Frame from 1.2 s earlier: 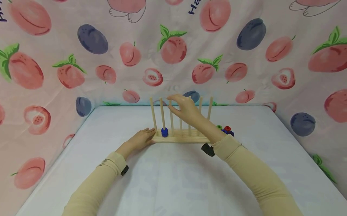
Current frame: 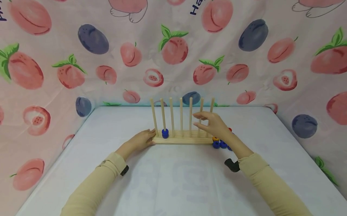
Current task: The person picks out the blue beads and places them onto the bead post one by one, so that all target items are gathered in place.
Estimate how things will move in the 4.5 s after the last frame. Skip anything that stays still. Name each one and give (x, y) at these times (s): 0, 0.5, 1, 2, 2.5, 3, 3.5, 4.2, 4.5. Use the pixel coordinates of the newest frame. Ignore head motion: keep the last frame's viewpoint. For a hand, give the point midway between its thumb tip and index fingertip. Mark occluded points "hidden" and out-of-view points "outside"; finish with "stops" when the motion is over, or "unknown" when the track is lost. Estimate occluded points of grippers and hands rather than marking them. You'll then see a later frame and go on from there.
right hand: (194, 120) (202, 121) (207, 124) (221, 128) (226, 133) (229, 138) (230, 143) (228, 145) (229, 146)

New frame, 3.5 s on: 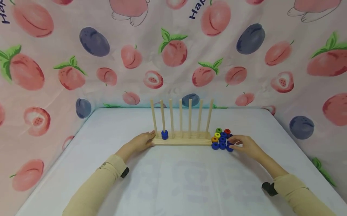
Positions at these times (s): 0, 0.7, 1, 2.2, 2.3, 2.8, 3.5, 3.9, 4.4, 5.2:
blue ring bead: (230, 148) (230, 148) (230, 148) (229, 149) (228, 148) (223, 145) (210, 141) (204, 140) (195, 138) (184, 136)
right hand: (229, 144) (227, 147) (228, 148) (227, 150) (227, 149) (222, 146) (209, 142) (203, 140) (194, 139) (183, 137)

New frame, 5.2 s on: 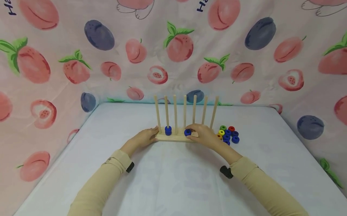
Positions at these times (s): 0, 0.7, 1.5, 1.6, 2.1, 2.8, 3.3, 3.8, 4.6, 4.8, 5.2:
blue ring bead: (188, 133) (180, 128) (174, 122) (174, 121) (169, 111) (168, 97) (166, 96) (165, 94) (166, 98) (168, 126) (168, 126)
right hand: (186, 133) (178, 129) (173, 122) (173, 122) (169, 110) (168, 97) (166, 95) stops

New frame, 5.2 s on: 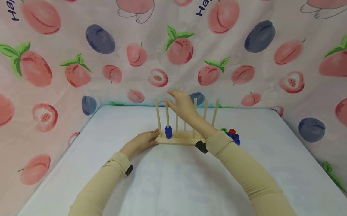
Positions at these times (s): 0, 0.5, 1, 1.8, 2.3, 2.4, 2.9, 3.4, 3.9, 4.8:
right hand: (167, 96) (168, 100) (170, 105) (181, 115) (192, 120) (194, 122) (207, 128) (218, 131) (226, 134) (237, 137)

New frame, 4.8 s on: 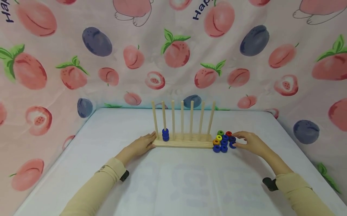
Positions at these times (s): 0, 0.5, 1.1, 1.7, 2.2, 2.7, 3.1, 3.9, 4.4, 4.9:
blue ring bead: (233, 145) (233, 145) (233, 144) (234, 145) (232, 144) (230, 143) (227, 140) (214, 143) (204, 143) (195, 143)
right hand: (233, 140) (236, 145) (234, 146) (235, 146) (232, 145) (230, 144) (227, 141) (214, 142) (204, 144) (196, 143)

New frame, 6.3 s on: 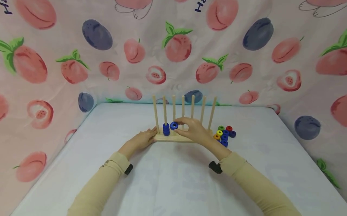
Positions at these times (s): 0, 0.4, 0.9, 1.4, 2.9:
blue ring bead: (174, 125) (170, 117) (171, 107) (166, 99) (164, 93)
right hand: (175, 126) (171, 118) (172, 107) (167, 99) (164, 94)

